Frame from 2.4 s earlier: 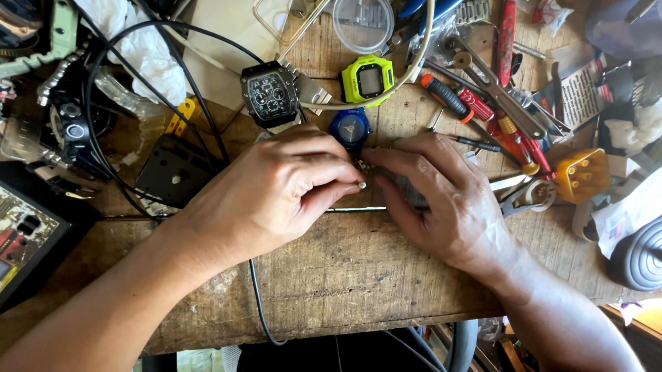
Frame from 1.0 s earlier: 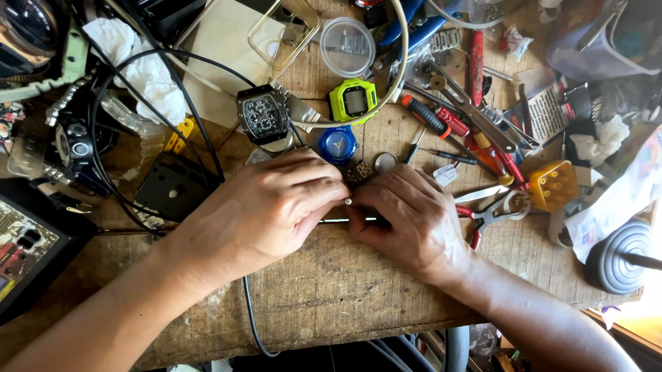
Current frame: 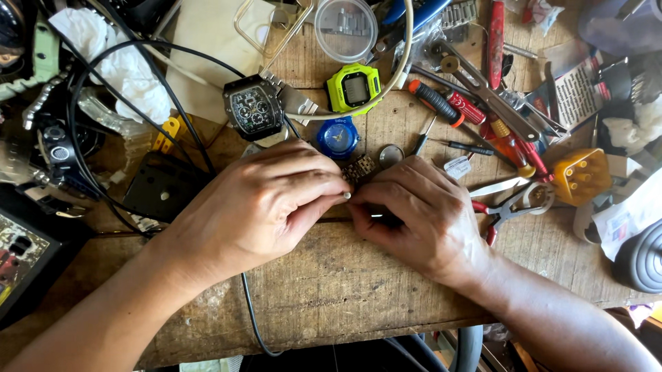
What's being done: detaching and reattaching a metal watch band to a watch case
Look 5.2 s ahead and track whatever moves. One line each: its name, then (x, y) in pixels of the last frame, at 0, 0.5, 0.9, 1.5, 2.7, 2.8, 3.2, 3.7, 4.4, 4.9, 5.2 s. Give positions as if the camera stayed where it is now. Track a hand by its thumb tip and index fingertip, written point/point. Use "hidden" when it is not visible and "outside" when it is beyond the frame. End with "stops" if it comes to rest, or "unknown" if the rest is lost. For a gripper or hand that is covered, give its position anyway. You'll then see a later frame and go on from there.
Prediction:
right hand: (350, 197)/(361, 196) (351, 197)/(361, 199) (352, 197)/(359, 202) (357, 198)/(361, 195) (355, 202)/(364, 198) (353, 206)/(363, 196) (348, 200)/(358, 199) (356, 207)/(368, 200) (349, 201)/(362, 200) (357, 199)/(363, 198) (365, 192)/(369, 191)

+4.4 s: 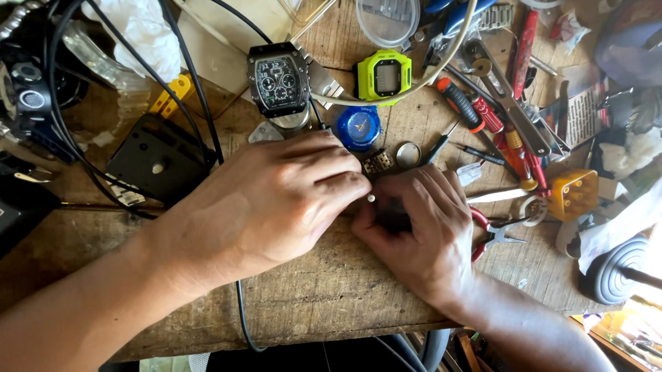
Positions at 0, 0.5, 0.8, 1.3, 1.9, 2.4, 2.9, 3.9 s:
gold watch with metal link band: (376, 164) (376, 166) (369, 167) (377, 176) (378, 170) (391, 154) stops
left hand: (343, 202)/(367, 188) (350, 200)/(359, 191) (353, 200)/(369, 189) (366, 183)/(379, 173) (368, 184)/(372, 173) (385, 184)/(388, 171) (381, 186)/(385, 172) (369, 187)/(383, 168)
right hand: (364, 196)/(379, 197) (373, 195)/(380, 195) (382, 189)/(388, 189) (391, 187)/(397, 177) (394, 182)/(398, 169) (393, 186)/(399, 178) (392, 185)/(400, 177) (384, 192)/(393, 186)

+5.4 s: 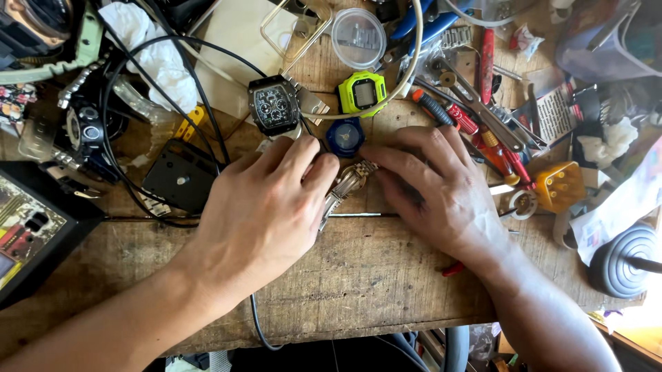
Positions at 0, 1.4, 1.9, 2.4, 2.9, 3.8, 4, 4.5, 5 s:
gold watch with metal link band: (352, 179) (373, 165) (374, 166) (370, 159) (367, 164) (370, 161) (375, 174) (380, 178) (349, 139)
gold watch dial with movement: hidden (373, 165) (374, 166) (370, 158) (367, 164) hidden hidden (380, 178) (347, 139)
left hand: (317, 186)/(325, 156) (352, 205)/(342, 186) (349, 196)/(355, 168) (331, 192)/(342, 164) (332, 202)/(351, 168) (343, 177)/(350, 147) (344, 180)/(350, 171) (364, 206)/(378, 203) (346, 177)/(350, 149)
right hand: (381, 167)/(365, 146) (394, 166)/(401, 169) (395, 161)/(392, 154) (394, 159)/(387, 160) (399, 165)/(384, 163) (410, 154)/(395, 139) (415, 170)/(400, 158) (433, 153)/(416, 132) (450, 155)/(456, 138)

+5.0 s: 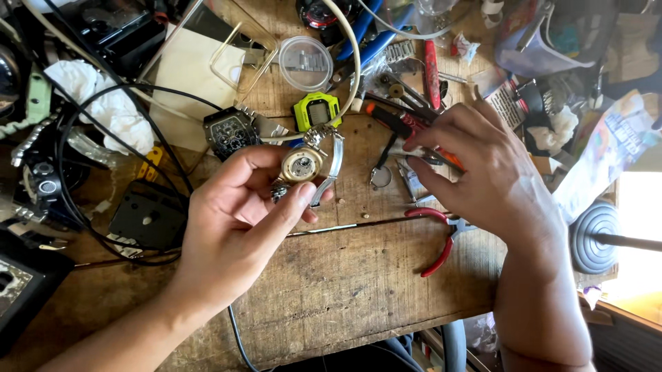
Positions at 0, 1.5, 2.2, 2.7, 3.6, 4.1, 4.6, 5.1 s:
gold watch with metal link band: (303, 165) (330, 194) (329, 203) (330, 208) (320, 191) (334, 177) (329, 186) (331, 186)
small black precision screwdriver: hidden (370, 186) (371, 191) (373, 195) (405, 156) (404, 141) stops
gold watch dial with movement: (302, 165) (334, 196) (333, 204) (330, 199) (325, 192) (327, 191) (329, 191) (331, 187)
white plastic spacer ring: hidden hidden hidden hidden (370, 174) (363, 137) stops
left hand: (305, 201)/(306, 174) (328, 214)/(332, 189) (329, 218)/(337, 198) (332, 223)/(335, 207) (316, 212)/(329, 203) (300, 207)/(323, 172) (309, 218)/(326, 170) (327, 216)/(315, 177)
right hand: (408, 164)/(410, 148) (373, 186)/(362, 178) (372, 191)/(362, 185) (344, 209)/(360, 189) (375, 176)/(391, 165) (386, 148)/(394, 137) (395, 146)/(392, 136) (400, 149)/(398, 139)

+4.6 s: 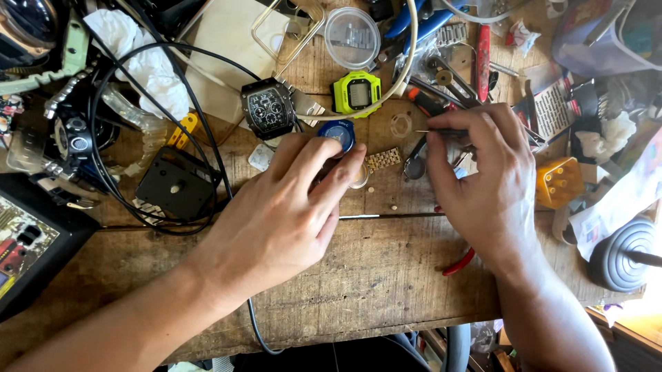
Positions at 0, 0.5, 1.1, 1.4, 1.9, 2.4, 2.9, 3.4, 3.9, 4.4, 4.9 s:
gold watch with metal link band: (362, 170) (364, 170) (370, 170) (377, 169) (365, 150) (369, 171) (381, 182) (383, 193) (367, 165) (358, 148) (373, 165)
small black precision screwdriver: (447, 131) (449, 134) hidden hidden hidden hidden hidden hidden hidden hidden (414, 202)
left hand: (337, 202)/(361, 152) (356, 201)/(349, 159) (369, 193)/(365, 149) (371, 195)/(375, 151) (356, 169)/(358, 130) (347, 167)/(365, 154) (351, 177)/(377, 159) (359, 190)/(377, 208) (349, 185)/(383, 163) (350, 182)/(378, 141) (364, 197)/(391, 155)
right hand: (437, 134)/(435, 123) (442, 139)/(442, 127) (397, 179)/(388, 141) (400, 176)/(398, 148) (404, 160)/(411, 130) (419, 165)/(420, 167) (429, 169)/(430, 171) (429, 170)/(431, 177) (486, 127)/(479, 116) (434, 152)/(446, 140) (399, 198)/(413, 182)

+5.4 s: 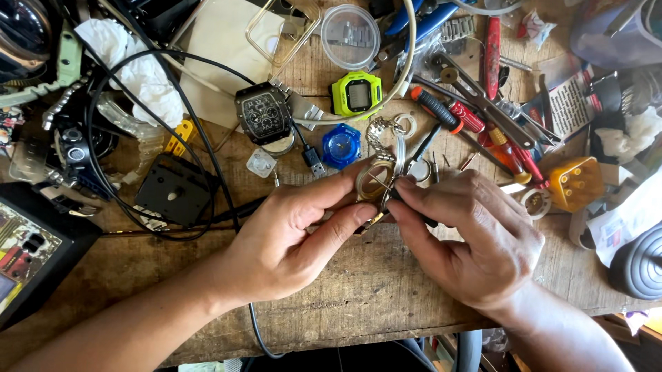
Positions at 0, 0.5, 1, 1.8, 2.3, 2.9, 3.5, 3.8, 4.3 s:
small black precision screwdriver: (414, 207) (418, 210) (421, 204) (421, 207) (444, 201) (429, 218) (447, 209) (448, 204) (449, 196)
left hand: (371, 218)/(400, 179) (371, 218)/(400, 168) (373, 219)/(401, 170) (373, 218)/(398, 169) (376, 222)/(399, 177) (372, 226)/(390, 168) (374, 223)/(394, 173) (365, 219)/(372, 152) (370, 218)/(392, 167)
right hand: (394, 204)/(409, 190) (400, 205)/(414, 191) (402, 208)/(409, 184) (404, 209)/(406, 188) (410, 217)/(431, 177) (388, 218)/(393, 200) (414, 208)/(413, 205) (494, 167)/(473, 211) (474, 203)/(465, 187)

